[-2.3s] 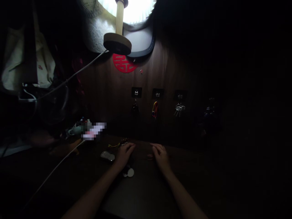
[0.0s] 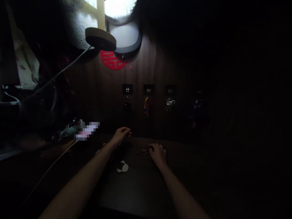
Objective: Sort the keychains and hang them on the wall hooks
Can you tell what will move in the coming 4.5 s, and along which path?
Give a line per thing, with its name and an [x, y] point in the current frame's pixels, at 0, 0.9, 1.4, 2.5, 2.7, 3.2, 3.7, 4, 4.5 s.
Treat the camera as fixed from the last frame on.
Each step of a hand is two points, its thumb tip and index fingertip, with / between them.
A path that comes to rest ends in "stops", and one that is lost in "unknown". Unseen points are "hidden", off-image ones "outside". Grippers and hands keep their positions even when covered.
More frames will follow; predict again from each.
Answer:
yellow braided cord keychain: [104, 145] [104, 145] [118, 143] [131, 143] [122, 140] [119, 145] [116, 150] stops
reddish-brown keychain with metal ring: [145, 150] [145, 150] [145, 150] hidden hidden [136, 151] [139, 151] [137, 151] [144, 148]
left hand: [130, 130]/[131, 131] [123, 147]/[124, 142] [120, 147]/[119, 142] [129, 142]/[128, 138] [121, 138]/[120, 134] [129, 148]/[133, 142] [136, 151]/[139, 150] [134, 146]/[136, 150] [136, 149]/[138, 147]
right hand: [151, 148]/[148, 147] [151, 149]/[147, 147] [151, 149]/[148, 147] [138, 149]/[137, 147] [139, 147]/[139, 147] [140, 145]/[138, 147] [141, 145]/[139, 148] [139, 150]/[139, 148] [150, 138]/[149, 140]

